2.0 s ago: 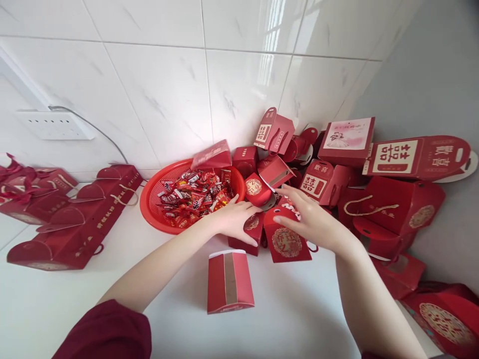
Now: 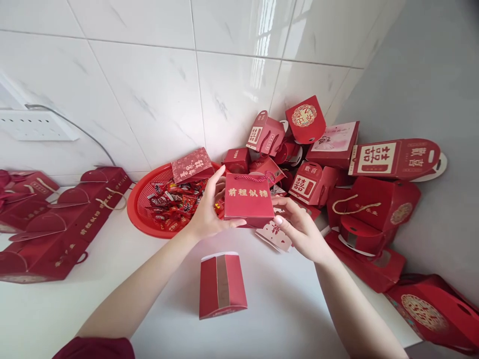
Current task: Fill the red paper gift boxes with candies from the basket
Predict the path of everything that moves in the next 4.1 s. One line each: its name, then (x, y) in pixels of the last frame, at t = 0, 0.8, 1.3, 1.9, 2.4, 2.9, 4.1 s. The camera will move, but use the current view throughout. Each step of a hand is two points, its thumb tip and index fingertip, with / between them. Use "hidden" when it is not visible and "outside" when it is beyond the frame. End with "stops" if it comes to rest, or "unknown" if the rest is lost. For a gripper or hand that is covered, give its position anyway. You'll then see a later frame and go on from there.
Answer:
red gift box with brown stripe: (222, 285) (245, 263) (354, 108) (341, 118) stops
red gift box with gold lettering and cord handle: (249, 199) (239, 243) (231, 276) (225, 259) (224, 256) (225, 256) (217, 265)
dark red gift box with gold medallion and cord: (432, 314) (432, 314) (432, 314) (432, 314) (432, 314) (398, 314) (312, 262)
right hand: (276, 215)/(269, 203) (256, 292)/(238, 241) (350, 128)/(378, 103) (253, 252)/(248, 241) unknown

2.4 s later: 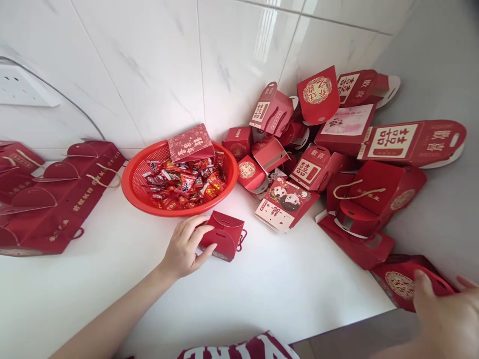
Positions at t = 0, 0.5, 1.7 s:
red gift box with gold lettering and cord handle: (223, 235) (224, 235) (216, 243)
dark red gift box with gold medallion and cord: (408, 282) (388, 287) (313, 241)
left hand: (212, 243)/(213, 229) (211, 241)/(216, 227) (215, 278)/(216, 286)

